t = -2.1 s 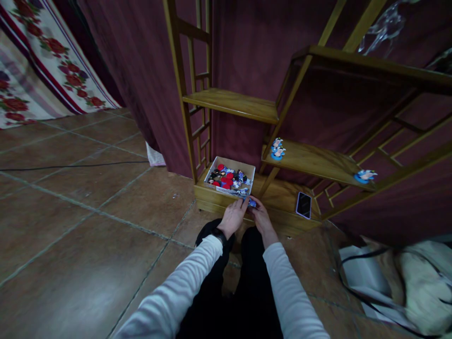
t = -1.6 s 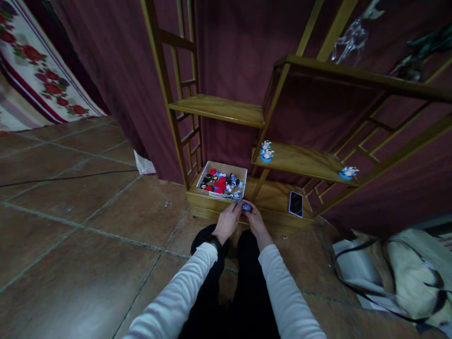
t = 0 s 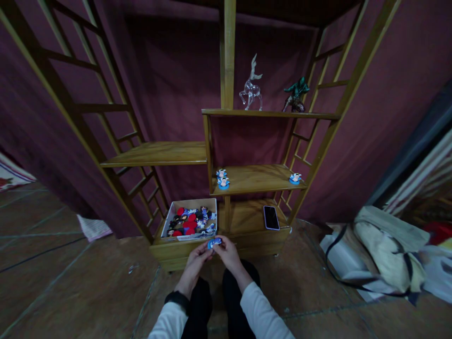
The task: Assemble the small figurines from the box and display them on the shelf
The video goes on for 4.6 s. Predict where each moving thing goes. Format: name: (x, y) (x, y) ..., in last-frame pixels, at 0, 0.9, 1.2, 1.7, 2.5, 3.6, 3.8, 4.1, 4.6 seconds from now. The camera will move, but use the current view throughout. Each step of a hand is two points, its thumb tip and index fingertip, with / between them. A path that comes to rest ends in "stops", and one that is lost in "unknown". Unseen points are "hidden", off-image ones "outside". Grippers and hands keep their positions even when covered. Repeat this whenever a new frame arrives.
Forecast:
purple and white figurine: (217, 242) (212, 242) (213, 242) (214, 240) (216, 244) (212, 227) (213, 226) (212, 225) (208, 225)
round blue base: (210, 245) (213, 249) (213, 249) (212, 246) (210, 246) (196, 225) (196, 228) (194, 232) (194, 232)
left hand: (214, 249)/(214, 242) (211, 247)/(211, 242) (212, 248)/(211, 240) (214, 251)/(213, 240) (214, 252)/(212, 239) (195, 226)/(197, 220) (195, 229)/(199, 224) (190, 221)/(191, 220) (186, 211)/(190, 209)
right hand: (214, 245)/(215, 237) (217, 244)/(214, 242) (217, 245)/(215, 242) (217, 246)/(215, 240) (216, 248)/(213, 242) (210, 230)/(210, 226) (211, 228)/(211, 225) (210, 227)/(210, 224) (207, 227)/(206, 224)

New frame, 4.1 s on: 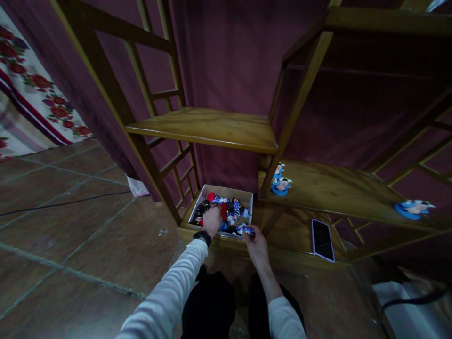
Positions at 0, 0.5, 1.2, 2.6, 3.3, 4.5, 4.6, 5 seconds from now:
purple and white figurine: (248, 231) (244, 230) (247, 229) (250, 229) (243, 239) (240, 249) stops
round purple base: hidden hidden hidden (229, 207) (234, 240) (232, 252) (231, 253) (234, 250)
left hand: (220, 213)/(222, 211) (218, 198)/(221, 196) (233, 210)/(235, 209) (228, 208)/(226, 207) (236, 242)/(232, 240) (235, 250)/(233, 249) (235, 251)/(233, 250) (238, 254)/(236, 252)
right hand: (245, 233)/(245, 228) (242, 233)/(241, 226) (245, 232)/(244, 226) (247, 231)/(247, 225) (243, 244)/(242, 236) (240, 252)/(237, 245) (241, 253)/(237, 246) (242, 251)/(241, 244)

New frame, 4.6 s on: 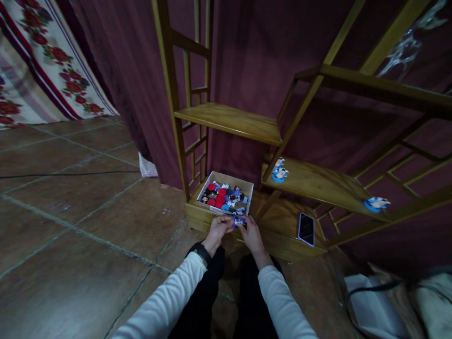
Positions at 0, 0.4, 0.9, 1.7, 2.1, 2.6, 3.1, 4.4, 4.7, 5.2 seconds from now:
round purple base: (234, 222) (236, 220) (236, 222) (240, 229) (241, 229) (244, 234) (242, 233) (241, 228) stops
left hand: (237, 221)/(235, 221) (239, 223)/(237, 222) (239, 223)/(235, 222) (241, 230)/(237, 225) (242, 230)/(239, 222) (242, 235)/(242, 227) (241, 230)/(240, 226) (242, 232)/(240, 226) stops
right hand: (241, 224)/(238, 219) (242, 223)/(241, 219) (242, 228)/(243, 218) (241, 231)/(242, 226) (247, 230)/(246, 223) (249, 230)/(247, 226) (248, 229)/(246, 226) (244, 232)/(245, 227) (247, 231)/(246, 227) (250, 232)/(250, 224)

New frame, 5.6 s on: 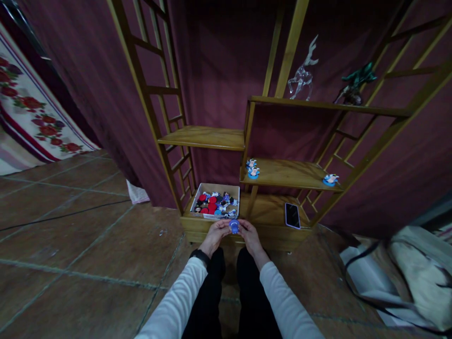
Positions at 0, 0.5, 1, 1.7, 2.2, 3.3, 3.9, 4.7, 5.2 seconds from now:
purple and white figurine: (234, 225) (233, 221) (235, 222) (238, 225) (238, 227) (235, 223) (275, 189) (263, 164) (267, 162)
round purple base: (234, 228) (233, 226) (234, 226) (238, 228) (239, 230) (233, 225) (271, 193) (261, 168) (265, 165)
right hand: (238, 226)/(237, 223) (237, 225)/(237, 221) (237, 228)/(238, 222) (237, 230)/(237, 224) (237, 232)/(237, 225) (235, 228)/(235, 223) (275, 193)/(275, 188) (263, 165)/(263, 164) (263, 169)/(264, 161)

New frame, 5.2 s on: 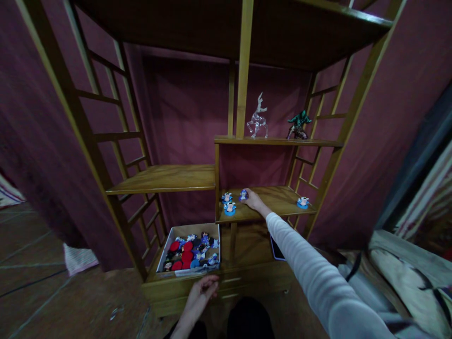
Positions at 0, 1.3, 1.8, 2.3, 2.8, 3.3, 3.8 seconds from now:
left hand: (219, 283)/(220, 281) (218, 282)/(218, 279) (216, 282)/(217, 281) (212, 283)/(213, 281) (207, 283)/(209, 282) (178, 277)/(180, 276) (191, 259)/(190, 258)
right hand: (241, 202)/(241, 193) (244, 203)/(243, 194) (242, 203)/(243, 193) (242, 203)/(244, 192) (242, 203)/(243, 193) (253, 226)/(252, 218) (211, 256)/(207, 257)

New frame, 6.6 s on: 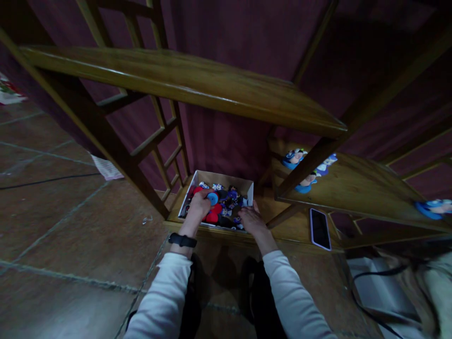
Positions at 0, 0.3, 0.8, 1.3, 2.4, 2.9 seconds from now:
round blue base: hidden (214, 198) (217, 200) hidden (187, 187) (189, 187)
right hand: (242, 217)/(236, 220) (244, 214)/(236, 212) (236, 205)/(237, 198) (241, 200)/(244, 194) (231, 204)/(227, 204) (212, 212)/(211, 199)

